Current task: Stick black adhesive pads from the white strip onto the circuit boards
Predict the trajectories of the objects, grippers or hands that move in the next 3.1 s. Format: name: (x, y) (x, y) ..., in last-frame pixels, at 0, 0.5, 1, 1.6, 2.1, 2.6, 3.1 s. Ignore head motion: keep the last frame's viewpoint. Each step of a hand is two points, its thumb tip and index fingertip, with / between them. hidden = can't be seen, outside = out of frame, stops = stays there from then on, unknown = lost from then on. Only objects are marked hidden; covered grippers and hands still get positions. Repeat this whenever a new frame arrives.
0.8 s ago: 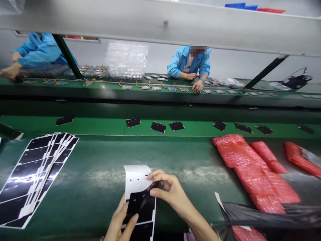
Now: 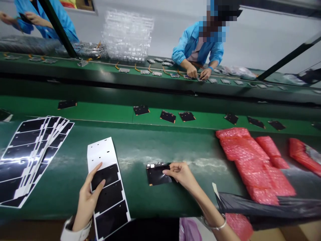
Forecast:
circuit board with black pad: (159, 174) (159, 174) (159, 174) (159, 174) (159, 174) (159, 176) (146, 121)
left hand: (104, 177)/(100, 165) (104, 177)/(99, 164) (104, 177)/(99, 164) (104, 177)/(99, 164) (105, 177)/(99, 164) (104, 177)/(99, 164) (100, 180)/(95, 168)
right hand: (162, 170)/(172, 175) (163, 170)/(173, 175) (162, 170)/(172, 175) (162, 171)/(172, 175) (161, 170)/(172, 176) (165, 169)/(173, 172) (140, 139)/(143, 127)

